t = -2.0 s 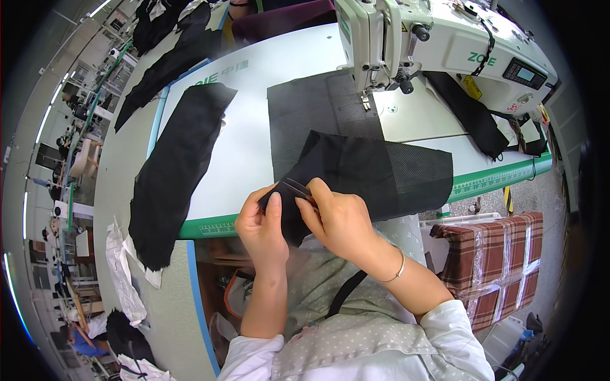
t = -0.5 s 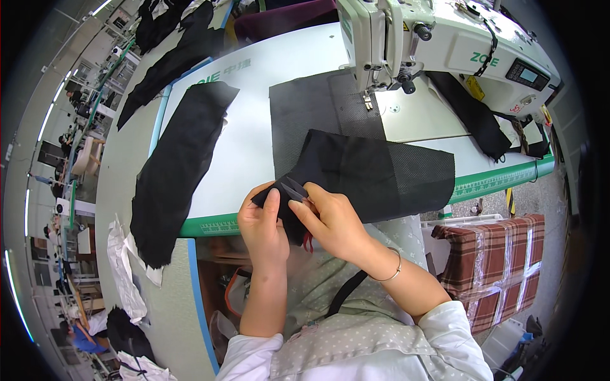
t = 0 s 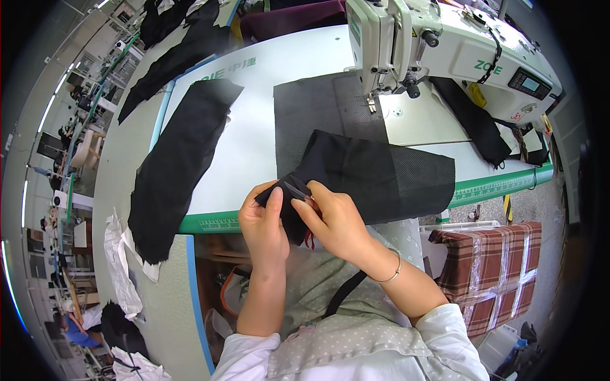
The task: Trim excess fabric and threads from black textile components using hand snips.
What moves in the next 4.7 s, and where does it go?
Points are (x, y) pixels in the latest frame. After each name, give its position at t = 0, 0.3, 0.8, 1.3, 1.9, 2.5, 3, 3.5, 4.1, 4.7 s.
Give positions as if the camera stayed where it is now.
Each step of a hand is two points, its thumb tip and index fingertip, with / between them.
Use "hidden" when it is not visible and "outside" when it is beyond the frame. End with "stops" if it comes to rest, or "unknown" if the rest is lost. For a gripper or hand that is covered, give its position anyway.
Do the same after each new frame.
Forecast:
black fabric piece with mesh panel: (356, 178) (357, 178) (357, 175) (359, 176) (359, 177) (360, 177) (369, 184) stops
red-handled thread snips: (306, 196) (307, 196) (316, 193) (311, 195) (310, 195) (362, 209) (378, 222) (373, 214) (374, 215) (375, 224)
left hand: (276, 190)/(278, 182) (279, 191)/(282, 184) (279, 191)/(280, 183) (277, 191)/(279, 181) (282, 191)/(282, 184) (320, 227)/(333, 211) (342, 225)/(337, 221) (349, 226)/(341, 228) (344, 225)/(336, 227) (338, 221)/(330, 226)
right hand: (296, 203)/(312, 204) (298, 201)/(314, 202) (304, 195)/(318, 202) (301, 201)/(316, 203) (301, 201)/(315, 204) (334, 213)/(333, 222) (357, 227)/(356, 236) (362, 221)/(367, 214) stops

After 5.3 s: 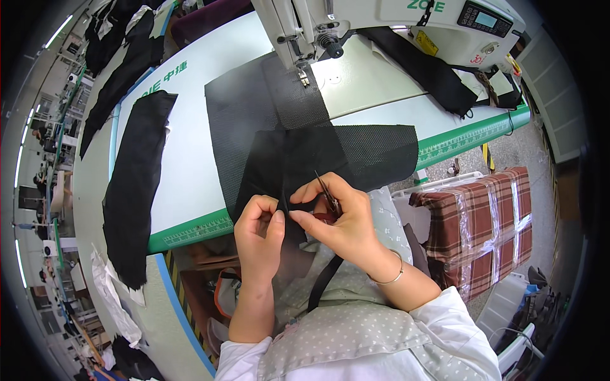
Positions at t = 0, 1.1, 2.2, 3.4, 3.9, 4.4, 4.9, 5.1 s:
black fabric piece with mesh panel: (310, 165) (342, 250) (338, 251) (337, 230) (338, 245) stops
red-handled thread snips: (331, 200) (380, 214) (371, 219) (359, 254) (363, 230) (366, 221) (375, 225) (368, 222)
left hand: (282, 213)/(278, 213) (331, 242)/(333, 239) (323, 240)/(325, 240) (323, 251)/(325, 248) (327, 243)/(325, 239) (327, 239)/(329, 237) stops
right hand: (298, 210)/(311, 201) (357, 235)/(361, 225) (351, 232)/(352, 226) (340, 250)/(343, 241) (342, 235)/(345, 229) (346, 223)/(345, 220) (356, 231)/(362, 217) (344, 236)/(353, 217)

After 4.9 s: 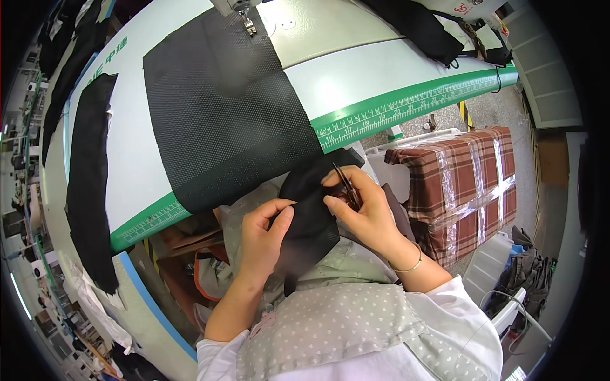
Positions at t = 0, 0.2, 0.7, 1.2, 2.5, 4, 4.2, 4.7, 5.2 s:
red-handled thread snips: (350, 192) (341, 189) (342, 187) (339, 188) (328, 213) (312, 215) (312, 215) (326, 209) (345, 219)
left hand: (292, 212)/(297, 207) (294, 213)/(300, 209) (296, 213)/(300, 214) (295, 216)/(297, 219) (291, 213)/(296, 208) (295, 217)/(299, 216) (296, 217)/(298, 215) (291, 217)/(292, 214) (292, 234)/(283, 204)
right hand: (328, 201)/(333, 184) (314, 208)/(322, 185) (321, 203)/(322, 185) (317, 203)/(319, 191) (323, 221)/(323, 200) (316, 223)/(316, 208) (314, 222)/(316, 207) (320, 217)/(325, 200) (316, 225)/(337, 220)

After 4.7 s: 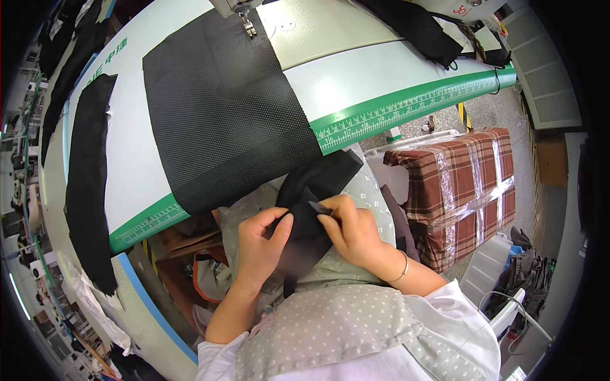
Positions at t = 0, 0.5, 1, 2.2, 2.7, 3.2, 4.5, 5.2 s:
red-handled thread snips: (325, 211) (344, 221) (299, 241) hidden (314, 235) hidden (311, 235) (315, 237)
left hand: (289, 219)/(291, 216) (291, 236)/(282, 205) (261, 219)/(273, 212) (282, 215)/(279, 209) (281, 212)/(285, 217) (286, 217)/(286, 214) (285, 217)/(286, 216) (288, 219)/(289, 219)
right hand: (319, 219)/(323, 201) (315, 226)/(336, 222) (300, 239)/(285, 231) (325, 209)/(320, 208) (299, 226)/(299, 255) unknown

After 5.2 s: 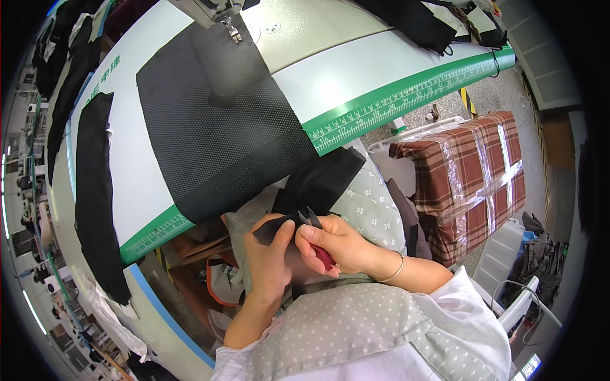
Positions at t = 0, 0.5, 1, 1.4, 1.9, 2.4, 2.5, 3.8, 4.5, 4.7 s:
black fabric piece with mesh panel: (301, 203) (299, 205) (299, 204) (300, 204) (297, 205) (296, 214) (296, 214) (298, 206) (291, 213) (292, 211)
red-handled thread snips: (317, 238) (318, 238) (310, 239) (309, 239) (313, 234) (319, 222) (319, 221) (318, 217) (304, 239) (303, 238)
left hand: (290, 222)/(291, 222) (274, 220)/(274, 212) (274, 218)/(281, 214) (276, 222)/(280, 218) (278, 223)/(280, 218) (280, 224)/(283, 221) (280, 225)/(283, 220) (279, 249)/(283, 226) (279, 251)/(274, 244) (275, 251)/(274, 245)
right hand: (303, 225)/(307, 253) (303, 225)/(311, 253) (296, 227)/(303, 254) (295, 228)/(302, 254) (299, 221)/(304, 248) (293, 225)/(288, 211) (293, 223)/(290, 212) (291, 230)/(291, 235) (290, 248)/(295, 245) (292, 248)/(296, 243)

